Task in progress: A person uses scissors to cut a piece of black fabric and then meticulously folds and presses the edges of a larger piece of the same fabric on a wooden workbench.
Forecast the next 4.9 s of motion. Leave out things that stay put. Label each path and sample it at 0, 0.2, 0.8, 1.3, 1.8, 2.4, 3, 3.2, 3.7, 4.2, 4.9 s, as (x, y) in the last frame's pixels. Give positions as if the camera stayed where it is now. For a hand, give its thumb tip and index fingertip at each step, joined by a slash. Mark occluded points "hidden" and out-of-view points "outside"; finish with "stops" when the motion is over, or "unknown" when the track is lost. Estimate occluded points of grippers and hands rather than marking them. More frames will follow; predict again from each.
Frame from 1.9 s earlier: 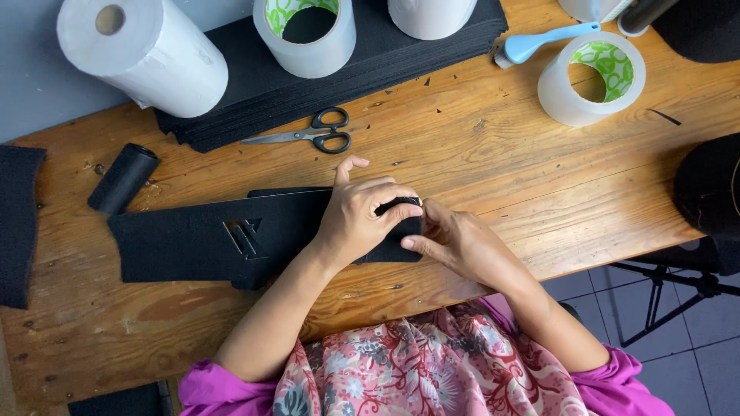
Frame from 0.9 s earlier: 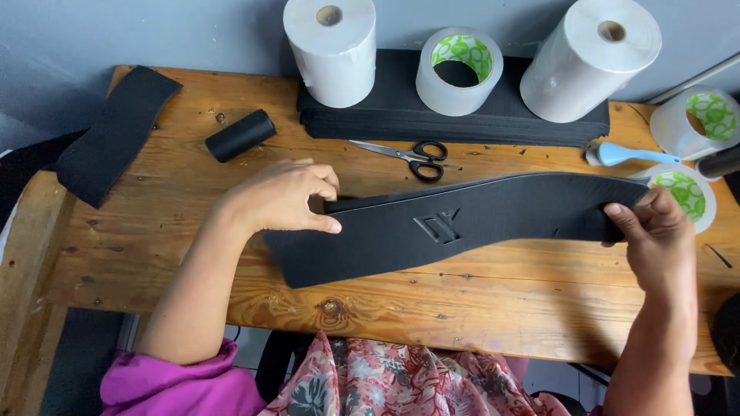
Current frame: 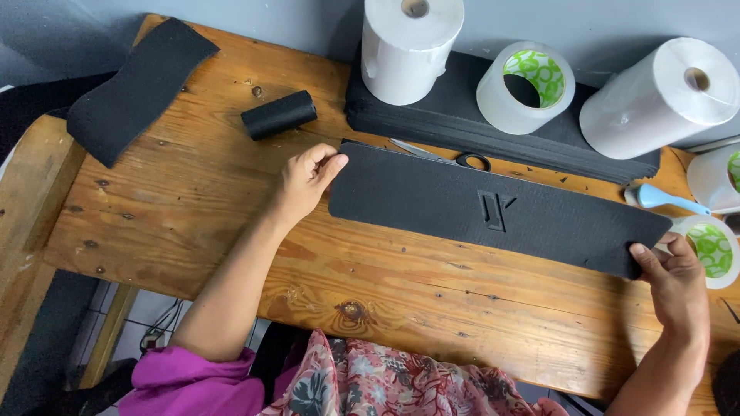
long black fabric strip with cut-out logo: (495, 210) (492, 209) (498, 211) (499, 212) (494, 214) (493, 214) (493, 215) (493, 215) (493, 217) (493, 216) (475, 210)
left hand: (342, 161)/(335, 169) (343, 161)/(340, 167) (350, 174)/(351, 167) (350, 173)/(350, 169) (349, 173)/(346, 172) (350, 174)/(345, 176) (348, 174)/(347, 173) (348, 176)/(341, 176) (346, 177)/(341, 180) (346, 176)/(345, 174) (332, 162)/(329, 158)
right hand: (638, 248)/(650, 244) (628, 249)/(644, 256) (629, 245)/(650, 260) (630, 248)/(647, 261) (626, 248)/(649, 261) (625, 249)/(644, 260) (624, 249)/(643, 258) (625, 248)/(644, 260) (625, 249)/(647, 258) (624, 249)/(643, 259) (614, 251)/(633, 265)

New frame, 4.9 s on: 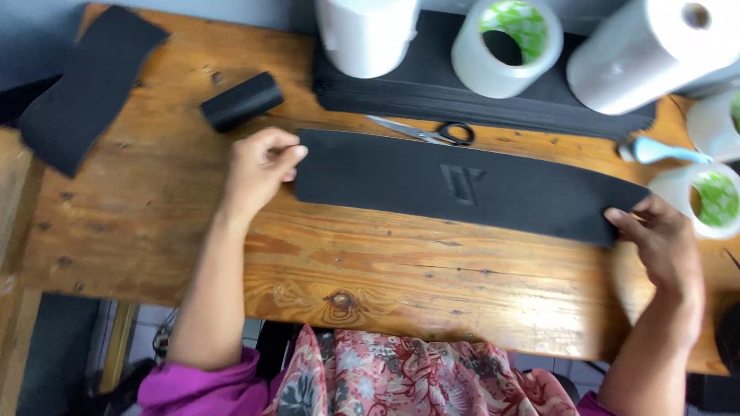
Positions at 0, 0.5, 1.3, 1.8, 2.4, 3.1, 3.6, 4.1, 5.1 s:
long black fabric strip with cut-out logo: (460, 185) (410, 191) (398, 163) (388, 170) (384, 168) (385, 168) (391, 172) (398, 220) (408, 218)
left hand: (302, 150)/(298, 147) (252, 132)/(247, 125) (235, 129)/(230, 121) (226, 129)/(221, 121) (218, 132)/(213, 125) (218, 132)/(212, 125) (224, 139)/(220, 130) (231, 204)/(224, 171) (536, 257)/(557, 195)
right hand: (610, 212)/(630, 225) (568, 244)/(589, 257) (555, 189)/(580, 197) (553, 192)/(580, 201) (545, 195)/(569, 203) (545, 195)/(569, 202) (545, 199)/(571, 207) (539, 235)/(560, 239) (548, 236)/(540, 227)

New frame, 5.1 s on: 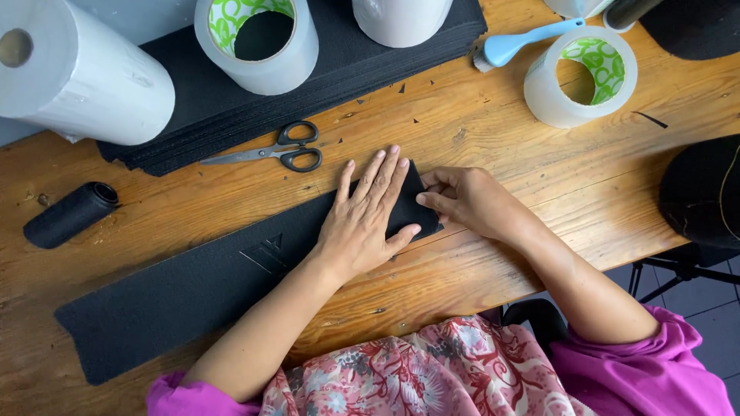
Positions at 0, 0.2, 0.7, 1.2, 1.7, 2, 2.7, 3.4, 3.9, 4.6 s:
right hand: (421, 203)/(417, 194) (430, 205)/(426, 193) (431, 223)/(432, 199) (428, 225)/(436, 199) (431, 225)/(436, 197) (445, 210)/(442, 195) (438, 226)/(443, 201) (438, 229)/(441, 202) (438, 226)/(442, 204) (435, 235)/(436, 215)

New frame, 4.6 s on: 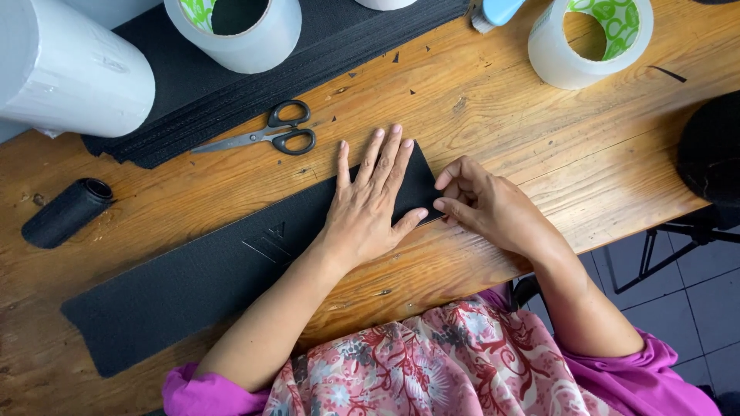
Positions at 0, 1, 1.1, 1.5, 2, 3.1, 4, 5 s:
left hand: (426, 212)/(410, 140) (426, 212)/(410, 140) (426, 213)/(410, 141) (424, 214)/(410, 141) (426, 216)/(411, 141) (425, 216)/(411, 141) (427, 205)/(405, 139) (212, 332)/(153, 276)
right hand: (439, 211)/(440, 191) (441, 213)/(443, 190) (442, 213)/(444, 190) (441, 214)/(445, 192) (441, 212)/(445, 190) (437, 214)/(434, 185) (407, 225)/(402, 166) (412, 220)/(403, 166)

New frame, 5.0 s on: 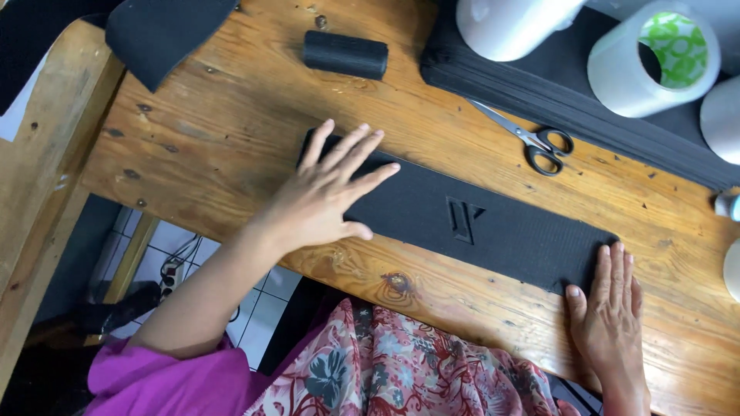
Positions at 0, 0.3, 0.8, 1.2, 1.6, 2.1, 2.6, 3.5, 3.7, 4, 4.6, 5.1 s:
left hand: (365, 239)/(397, 165) (315, 205)/(361, 162) (282, 185)/(307, 143) (292, 167)/(309, 139) (312, 165)/(300, 126) (314, 164)/(312, 130) (313, 170)/(311, 134) (317, 171)/(299, 159) (317, 168)/(301, 158) (307, 166)/(319, 126) (299, 167)/(311, 137) (299, 193)/(311, 134)

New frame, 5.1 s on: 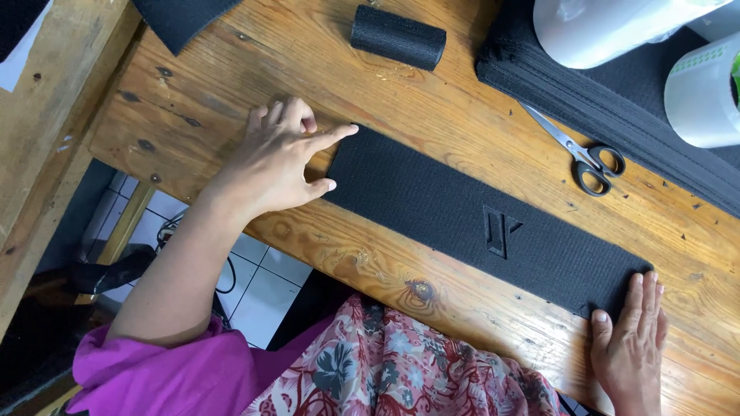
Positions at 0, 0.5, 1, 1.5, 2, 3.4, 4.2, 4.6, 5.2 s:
left hand: (331, 187)/(351, 124) (331, 191)/(350, 124) (326, 191)/(351, 122) (326, 187)/(355, 124) (313, 188)/(346, 121) (602, 309)/(633, 281) (591, 302)/(619, 279) (586, 302)/(615, 279) (591, 302)/(632, 284)
right hand: (599, 313)/(640, 277) (599, 314)/(642, 278) (600, 314)/(641, 277) (599, 312)/(642, 275) (591, 306)/(641, 274) (597, 311)/(648, 279) (597, 314)/(608, 307) (603, 310)/(612, 314) (683, 386)/(685, 386)

